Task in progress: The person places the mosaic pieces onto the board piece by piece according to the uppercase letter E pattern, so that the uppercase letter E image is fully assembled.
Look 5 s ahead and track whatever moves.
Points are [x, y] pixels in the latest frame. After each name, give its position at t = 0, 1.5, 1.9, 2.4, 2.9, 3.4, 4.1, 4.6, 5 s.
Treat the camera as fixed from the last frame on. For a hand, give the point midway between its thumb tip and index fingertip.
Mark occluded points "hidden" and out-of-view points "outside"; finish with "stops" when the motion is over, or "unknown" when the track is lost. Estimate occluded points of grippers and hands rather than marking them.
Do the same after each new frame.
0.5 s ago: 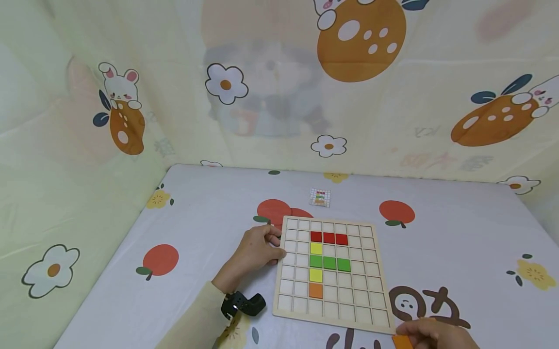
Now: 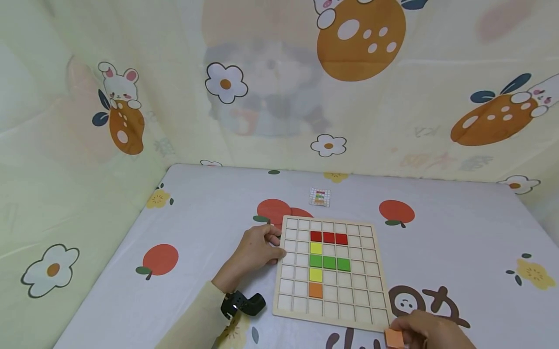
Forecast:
orange square mosaic tile: [394, 338] [333, 292] stops
right hand: [394, 332] [340, 292] [339, 292] [337, 292] [337, 291] [337, 292] [385, 292] [429, 317] [429, 326]

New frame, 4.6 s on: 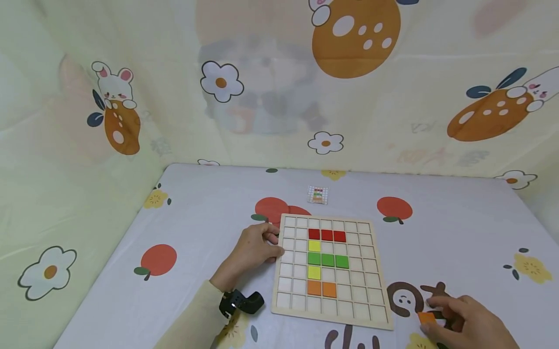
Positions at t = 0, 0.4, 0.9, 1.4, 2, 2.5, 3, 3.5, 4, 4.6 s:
orange square mosaic tile: [428, 320] [430, 323] [419, 324] [415, 327] [395, 309] [362, 294] [350, 290] [346, 290] stops
right hand: [427, 312] [427, 320] [419, 316] [415, 323] [395, 307] [365, 293] [352, 289] stops

